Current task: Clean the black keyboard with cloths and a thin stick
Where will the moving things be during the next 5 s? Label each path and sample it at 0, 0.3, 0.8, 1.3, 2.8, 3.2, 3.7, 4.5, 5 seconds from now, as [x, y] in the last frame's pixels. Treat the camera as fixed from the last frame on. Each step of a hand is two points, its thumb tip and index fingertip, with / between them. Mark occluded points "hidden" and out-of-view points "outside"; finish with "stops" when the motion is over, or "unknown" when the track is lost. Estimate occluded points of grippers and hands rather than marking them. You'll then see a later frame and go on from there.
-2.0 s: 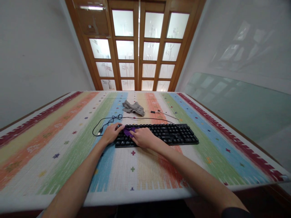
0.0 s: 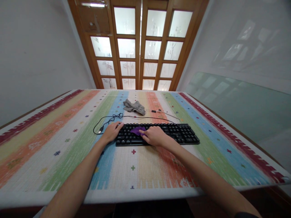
purple cleaning cloth: [138, 130] [138, 130] [141, 131] [141, 131] [149, 129] [150, 131] [150, 132] [155, 133] [154, 127]
right hand: [143, 135]/[140, 132] [144, 135]/[140, 131] [145, 135]/[143, 132] [147, 135]/[143, 130] [154, 132]/[152, 130] [154, 133]/[148, 131] [155, 134]/[150, 130] [162, 135]/[155, 132] [159, 129]/[155, 127]

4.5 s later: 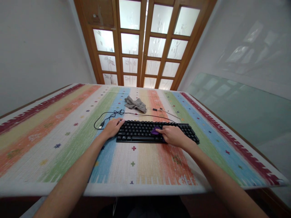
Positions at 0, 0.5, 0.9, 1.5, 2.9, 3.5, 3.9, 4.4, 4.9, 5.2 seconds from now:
purple cleaning cloth: [156, 131] [155, 125] [158, 128] [163, 129] [172, 128] [165, 124] [135, 125] [124, 126] stops
right hand: [163, 133]/[155, 130] [160, 127]/[156, 125] [162, 132]/[155, 129] [169, 133]/[160, 130] [179, 135]/[168, 130] [166, 126]/[163, 125] [137, 127]/[137, 129] [118, 134]/[121, 135] [112, 136]/[121, 135] [118, 134]/[125, 134]

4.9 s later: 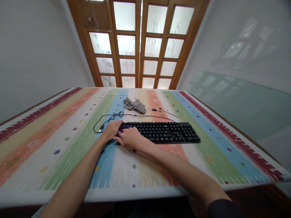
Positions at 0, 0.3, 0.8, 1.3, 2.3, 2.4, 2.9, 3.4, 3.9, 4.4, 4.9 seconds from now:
purple cleaning cloth: [123, 129] [125, 130] [124, 131] [126, 131] [130, 132] [130, 132] [131, 131] [132, 131] [135, 131] [136, 131] [139, 132]
right hand: [112, 140]/[121, 137] [118, 137]/[125, 137] [122, 134]/[128, 135] [123, 135]/[129, 135] [129, 137]/[133, 137] [129, 137]/[133, 137] [131, 137]/[134, 136] [132, 135]/[135, 135] [135, 138]/[137, 134] [136, 135]/[139, 135] [140, 137]/[141, 135]

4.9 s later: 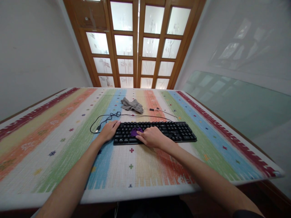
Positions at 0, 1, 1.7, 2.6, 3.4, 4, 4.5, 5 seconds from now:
purple cleaning cloth: [136, 132] [140, 132] [142, 132] [146, 129] [145, 131] [148, 132] [151, 132] [152, 133]
right hand: [137, 137]/[139, 135] [140, 135]/[144, 136] [144, 136]/[144, 134] [149, 133]/[148, 133] [151, 135]/[147, 133] [152, 136]/[151, 136] [155, 134]/[149, 132] [155, 135]/[151, 134]

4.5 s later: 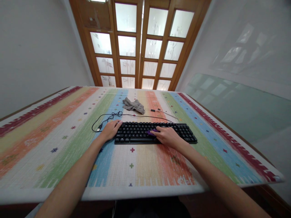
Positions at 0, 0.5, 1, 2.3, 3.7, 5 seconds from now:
purple cleaning cloth: [151, 133] [152, 133] [153, 128] [159, 131] [161, 131] [169, 134]
right hand: [156, 134]/[150, 132] [156, 136]/[152, 134] [157, 132]/[153, 130] [162, 135]/[157, 134] [163, 134]/[159, 133] [173, 137]/[166, 134]

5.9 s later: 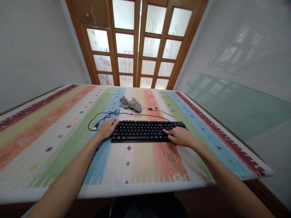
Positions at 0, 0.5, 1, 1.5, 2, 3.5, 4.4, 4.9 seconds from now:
purple cleaning cloth: [166, 130] [162, 129] [160, 135] [162, 129] [160, 130] [152, 130] [116, 132] [118, 135]
right hand: [169, 135]/[163, 132] [165, 132]/[158, 125] [164, 134]/[156, 131] [164, 129]/[160, 125] [163, 133]/[156, 131] [154, 126]/[147, 125] [116, 137]/[114, 137] [120, 136]/[117, 137]

